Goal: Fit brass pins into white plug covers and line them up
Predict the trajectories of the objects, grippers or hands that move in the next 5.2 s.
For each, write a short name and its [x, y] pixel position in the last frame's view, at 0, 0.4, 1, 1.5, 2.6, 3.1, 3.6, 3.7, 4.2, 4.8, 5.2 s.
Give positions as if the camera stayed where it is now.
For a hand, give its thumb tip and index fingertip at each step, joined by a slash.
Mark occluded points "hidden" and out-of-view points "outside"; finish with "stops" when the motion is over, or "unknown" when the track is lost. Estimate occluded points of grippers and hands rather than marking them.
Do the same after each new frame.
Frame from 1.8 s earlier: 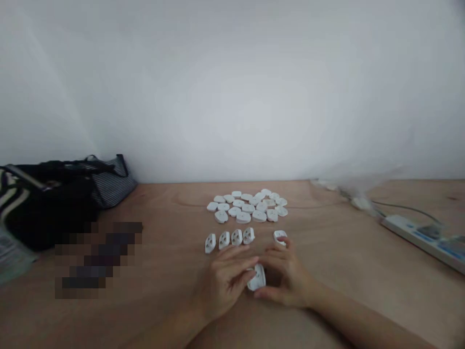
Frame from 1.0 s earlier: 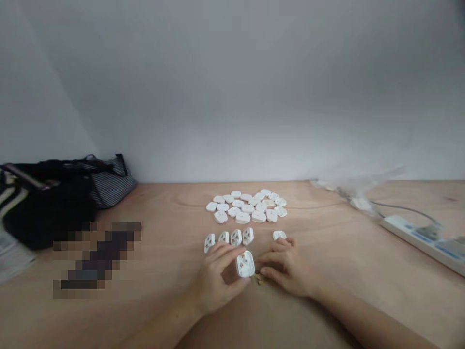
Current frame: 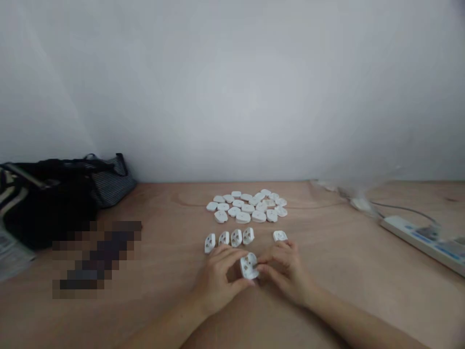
white plug cover: [249, 266] [250, 269] [254, 269] [259, 236] stops
white plug cover: [280, 237] [280, 237] [280, 237] hidden [263, 266] [259, 266] [259, 269] [259, 269] [259, 267] [265, 262] [260, 271]
brass pin: hidden hidden hidden hidden [247, 268] [250, 265] [253, 270] [254, 270] [257, 266] [260, 261] [255, 271]
brass pin: hidden hidden hidden hidden hidden hidden hidden hidden hidden [254, 278] [251, 261]
left hand: [255, 284]/[251, 256] [257, 286]/[253, 257] [256, 287]/[246, 258] [256, 283]/[263, 275] [245, 266]/[247, 270] [243, 267]/[251, 268] [248, 270]/[258, 271] [250, 269]/[258, 269] [254, 277]/[260, 269] [249, 272]/[252, 278] [245, 263]/[250, 264]
right hand: [259, 266]/[257, 268] [257, 270]/[252, 269] [255, 290]/[253, 260] [259, 243]/[260, 230] [266, 282]/[264, 260] [260, 283]/[259, 262] [260, 288]/[257, 264] [260, 288]/[257, 264] [259, 286]/[258, 264] [266, 278]/[265, 256] [262, 291]/[257, 264]

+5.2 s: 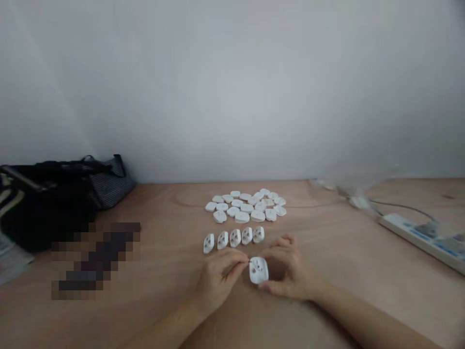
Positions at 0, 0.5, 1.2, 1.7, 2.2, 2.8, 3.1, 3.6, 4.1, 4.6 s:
white plug cover: [259, 270] [257, 275] [255, 278] [255, 277] [253, 274] [247, 264] [247, 265] [249, 269] stops
brass pin: [254, 270] [252, 276] [250, 278] [250, 277] [249, 275] [243, 265] [243, 267] [245, 270] stops
brass pin: [259, 286] [259, 286] [259, 286] [259, 286] [259, 286] [259, 286] [257, 284] [263, 260] [257, 268] [255, 268]
left hand: [244, 263]/[249, 264] [244, 261]/[252, 258] [251, 264]/[250, 267] [253, 267]/[251, 270] [256, 292]/[247, 252] [249, 279]/[246, 255] [249, 280]/[246, 256] [252, 285]/[249, 262] [255, 287]/[251, 263] [258, 286]/[251, 263]
right hand: [262, 290]/[256, 264] [260, 296]/[254, 267] [258, 301]/[252, 270] [257, 298]/[253, 269] [256, 298]/[252, 266] [262, 304]/[258, 278] [257, 285]/[259, 287] [266, 259]/[262, 263] [261, 266]/[258, 271] [258, 283]/[255, 245]

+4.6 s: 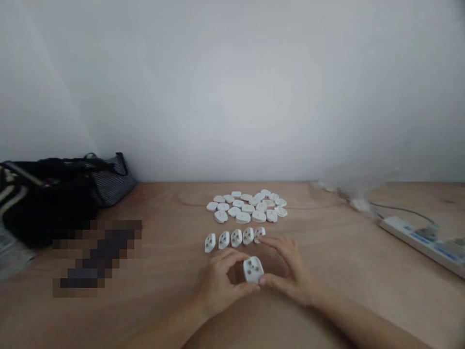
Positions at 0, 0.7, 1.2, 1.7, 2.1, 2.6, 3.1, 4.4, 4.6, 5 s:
white plug cover: [210, 242] [210, 242] [210, 242] [210, 242] [210, 242] [209, 242] [231, 267] [208, 239] [212, 244] [212, 244]
white plug cover: [254, 269] [277, 229] [272, 233] stops
left hand: [260, 287]/[252, 263] [257, 296]/[257, 265] [251, 300]/[259, 268] [245, 307]/[255, 263] [228, 261]/[231, 258] [211, 248]/[217, 235] [230, 278]/[228, 262] [209, 248]/[212, 222] [212, 251]/[218, 223] [226, 253]/[232, 228]
right hand: [259, 284]/[257, 245] [277, 239]/[276, 227] [278, 248]/[276, 230] unknown

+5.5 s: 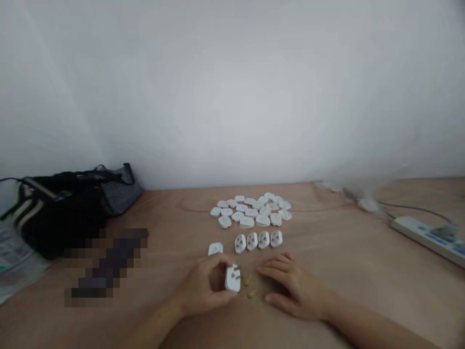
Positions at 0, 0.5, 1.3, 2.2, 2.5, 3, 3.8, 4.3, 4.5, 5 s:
white plug cover: [232, 279] [234, 287] [224, 251] stops
white plug cover: [240, 243] [240, 243] [240, 243] [242, 241] [253, 261] [262, 274] [252, 241] [239, 246] stops
white plug cover: [252, 241] [252, 241] [252, 241] [252, 241] [252, 241] [252, 241] [252, 241] [252, 241] [251, 243] [266, 260]
left hand: [231, 291]/[233, 268] [236, 306]/[240, 283] [230, 260]/[227, 244] [223, 275]/[227, 271] [222, 269]/[226, 266] [242, 319]/[254, 297] [227, 278]/[234, 256] [223, 278]/[230, 255] unknown
right hand: [268, 303]/[255, 274] [269, 302]/[256, 275] [269, 303]/[257, 276] [243, 250]/[237, 230] [260, 273]/[248, 253] [264, 291]/[253, 257] [255, 249]/[252, 236] [240, 256]/[240, 234] [247, 253]/[245, 236] [271, 270]/[260, 248]

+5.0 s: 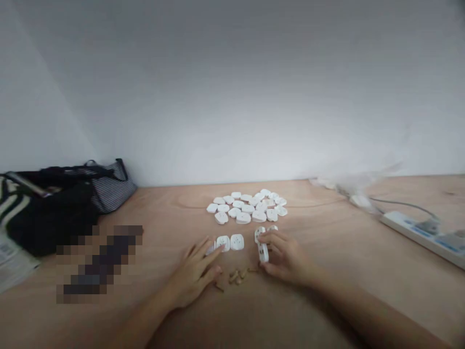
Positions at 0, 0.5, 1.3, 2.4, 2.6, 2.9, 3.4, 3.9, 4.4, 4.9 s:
white plug cover: [263, 253] [269, 259] [257, 233] [254, 241] stops
white plug cover: [259, 234] [259, 234] hidden [279, 243] [282, 255] [280, 258] [279, 231] [270, 240] stops
white plug cover: [272, 230] [272, 230] [272, 230] [272, 230] [272, 230] [272, 230] [272, 230] [274, 232] [279, 233] [285, 258]
right hand: [268, 262]/[257, 242] [271, 276]/[262, 245] [259, 241]/[257, 225] [283, 253]/[274, 236] [285, 268]/[272, 247] [283, 273]/[271, 246] [278, 238]/[277, 226] [269, 249]/[267, 227] [280, 240]/[273, 227] [288, 273]/[277, 251]

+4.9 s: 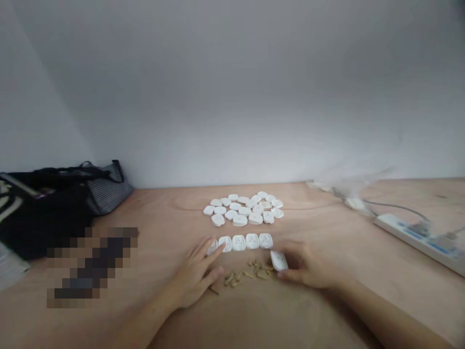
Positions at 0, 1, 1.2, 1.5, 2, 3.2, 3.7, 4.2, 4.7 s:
white plug cover: [212, 246] [212, 246] [212, 246] [212, 246] [212, 246] [212, 246] [214, 247] [229, 256] [253, 266]
white plug cover: [279, 261] [278, 240] stops
left hand: [221, 268]/[224, 245] [219, 267]/[222, 244] [199, 251]/[196, 234] [166, 235]/[150, 230] [209, 280]/[213, 249] unknown
right hand: [283, 276]/[272, 253] [283, 248]/[278, 231] [281, 260]/[276, 237] [280, 266]/[274, 242] [288, 295]/[273, 261] [280, 280]/[273, 249] [283, 299]/[267, 259] [255, 282]/[249, 256] [254, 282]/[248, 255]

